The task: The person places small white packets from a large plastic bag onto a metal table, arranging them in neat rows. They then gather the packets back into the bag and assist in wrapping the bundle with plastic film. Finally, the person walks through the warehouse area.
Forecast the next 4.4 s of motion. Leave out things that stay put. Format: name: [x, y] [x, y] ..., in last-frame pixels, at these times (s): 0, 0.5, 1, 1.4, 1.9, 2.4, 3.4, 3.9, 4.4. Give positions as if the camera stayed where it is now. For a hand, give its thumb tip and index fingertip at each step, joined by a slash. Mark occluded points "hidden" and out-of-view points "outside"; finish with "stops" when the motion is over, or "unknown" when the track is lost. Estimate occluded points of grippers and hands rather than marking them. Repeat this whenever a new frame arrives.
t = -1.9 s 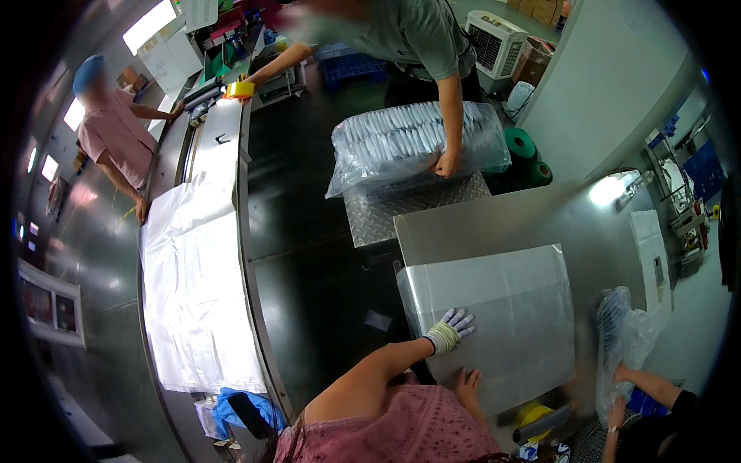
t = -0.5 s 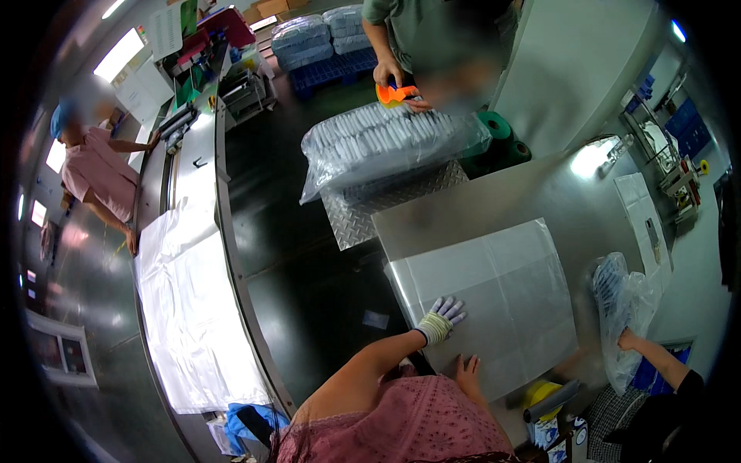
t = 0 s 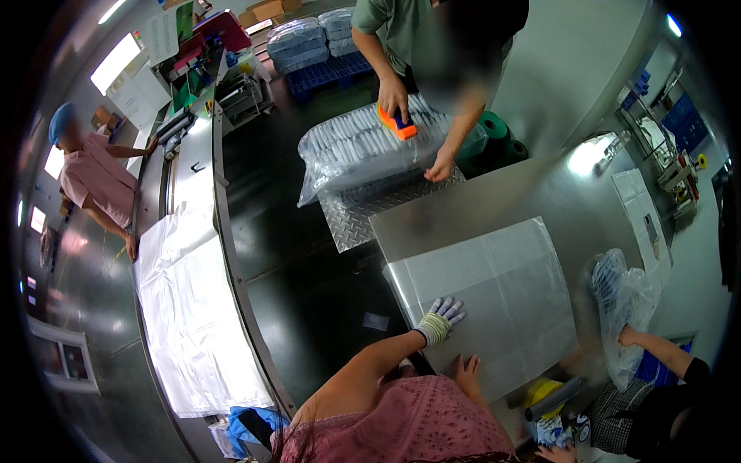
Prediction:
right hand: [448, 376]/[460, 357] [442, 379]/[462, 357] [441, 379]/[462, 357] [445, 378]/[461, 357] [443, 377]/[461, 356] [444, 379]/[461, 357] [438, 354]/[456, 335] [452, 362]/[465, 349] [453, 376]/[463, 355]

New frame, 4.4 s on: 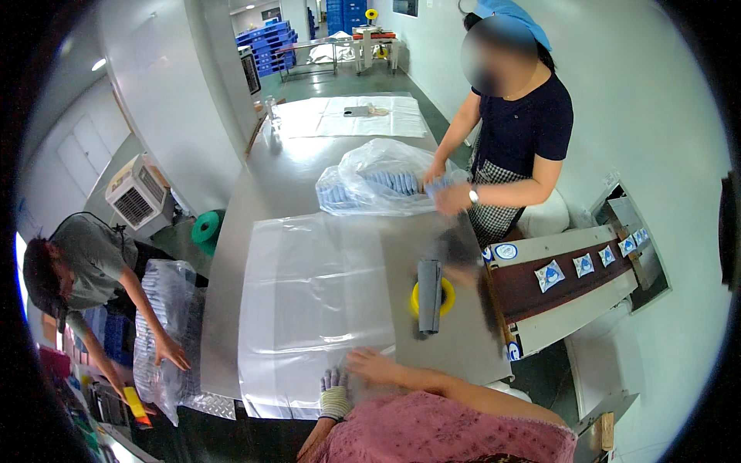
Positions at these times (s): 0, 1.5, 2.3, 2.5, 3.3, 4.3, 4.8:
large empty clear plastic bag: [316, 310] [319, 319] [331, 316] [313, 341] [309, 336] [333, 343] [334, 338]
left hand: [351, 392]/[344, 372] [353, 373]/[346, 375] [302, 368]/[307, 370] [228, 368]/[231, 369] [321, 371]/[308, 362] [295, 373]/[283, 362] [274, 378]/[273, 372]
right hand: [370, 384]/[348, 370] [355, 378]/[360, 382] [349, 379]/[366, 382] [386, 373]/[390, 363] [336, 365]/[330, 352] [359, 340]/[355, 328] [409, 294]/[409, 283]

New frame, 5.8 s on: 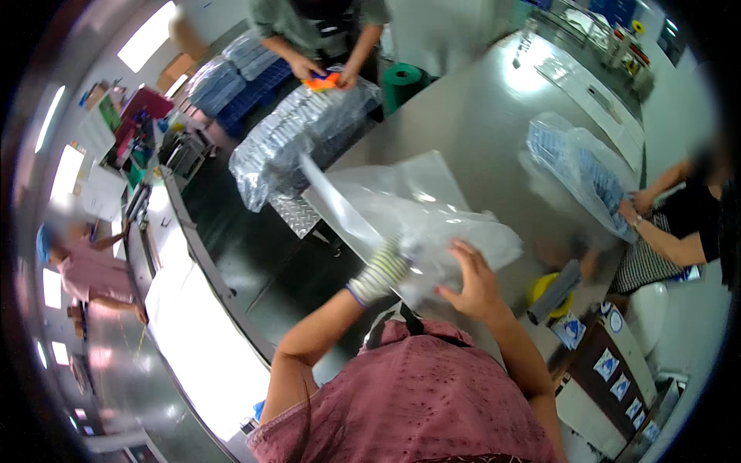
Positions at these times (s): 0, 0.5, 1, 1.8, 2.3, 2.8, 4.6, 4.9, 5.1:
large empty clear plastic bag: [411, 229] [439, 253] [436, 255] [420, 260] [433, 249] [431, 263] [436, 254] [465, 250] [471, 225]
left hand: [394, 246]/[399, 237] [391, 250]/[400, 245] [418, 315]/[431, 296] [325, 212]/[333, 210] [304, 216]/[304, 206] [323, 208]/[319, 206] [425, 224]/[421, 216] [431, 310]/[431, 299] [456, 294]/[450, 288]
right hand: [445, 287]/[458, 255] [443, 311]/[445, 309] [476, 254]/[508, 226] [513, 280]/[513, 274] [566, 268]/[569, 260] [569, 268]/[563, 267] [503, 289]/[496, 282] [504, 193]/[523, 183] [499, 192]/[514, 182]

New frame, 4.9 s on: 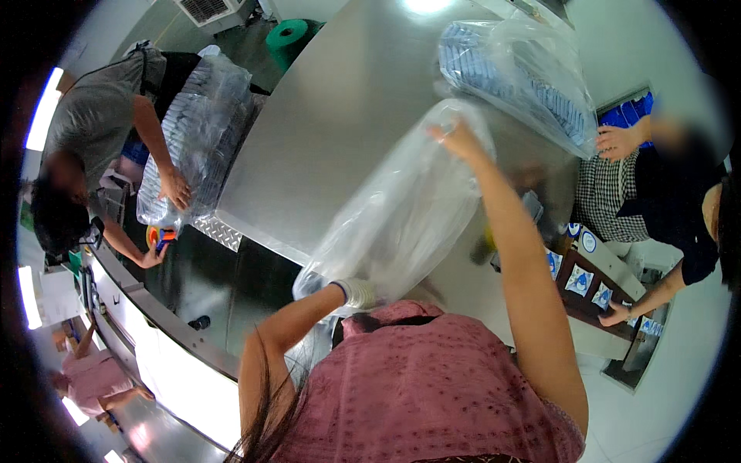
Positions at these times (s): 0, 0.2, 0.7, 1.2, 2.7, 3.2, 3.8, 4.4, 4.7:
large empty clear plastic bag: [394, 214] [392, 186] [388, 195] [412, 198] [411, 194] [403, 203] stops
left hand: [382, 292]/[378, 277] [401, 267]/[394, 259] [348, 210]/[349, 195] [422, 284]/[420, 264] [409, 284]/[410, 262] [390, 347]/[387, 337] [301, 350]/[295, 342] outside [192, 448]/[189, 448]
right hand: [417, 142]/[437, 120] [411, 144]/[426, 125] [464, 224]/[453, 216] [419, 143]/[422, 128] [436, 293]/[433, 265] [406, 343]/[398, 333] [303, 340]/[298, 333] [249, 339]/[248, 335] [220, 322]/[222, 319]

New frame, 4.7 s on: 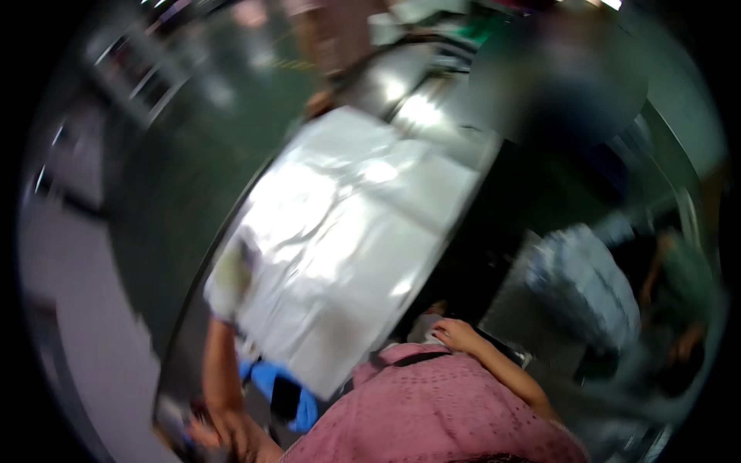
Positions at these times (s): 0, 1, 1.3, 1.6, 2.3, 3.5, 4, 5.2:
left hand: [246, 248]/[244, 234] [536, 222]/[532, 227] [551, 199]/[548, 202] [596, 174]/[595, 178] [559, 135]/[555, 134] [634, 159]/[632, 159] [682, 181]/[681, 183] [700, 207]/[699, 209]
right hand: [436, 336]/[434, 330] [537, 229]/[535, 229] [545, 224]/[543, 226] [579, 207]/[577, 211] [612, 195]/[608, 199] [665, 183]/[663, 184] [669, 208]/[667, 209] [696, 214]/[694, 215]

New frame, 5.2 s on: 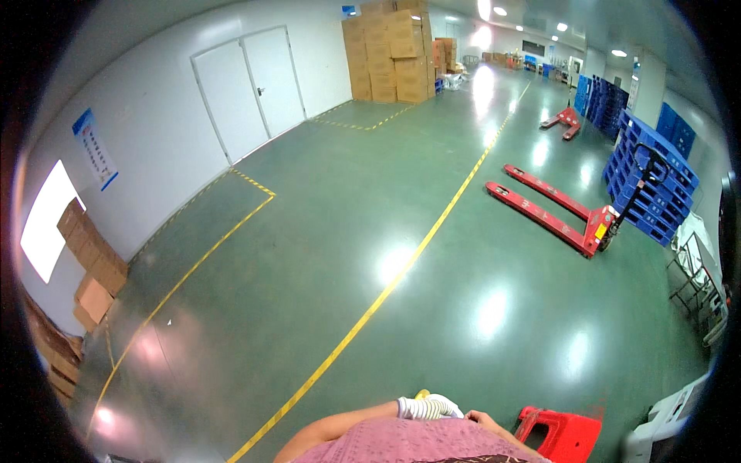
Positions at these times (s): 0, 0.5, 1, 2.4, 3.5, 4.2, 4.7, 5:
left hand: [450, 419]/[456, 420] [480, 264]/[478, 267] [440, 153]/[439, 152] [438, 93]/[438, 97] [438, 90]/[436, 92] [446, 88]/[445, 89] [458, 73]/[458, 74] [463, 72]/[462, 73]
right hand: [464, 422]/[461, 422] [486, 262]/[486, 270] [458, 156]/[457, 160] [464, 103]/[463, 107] [473, 94]/[474, 96] [482, 87]/[483, 88] [482, 90]/[483, 91] [487, 92]/[488, 93]

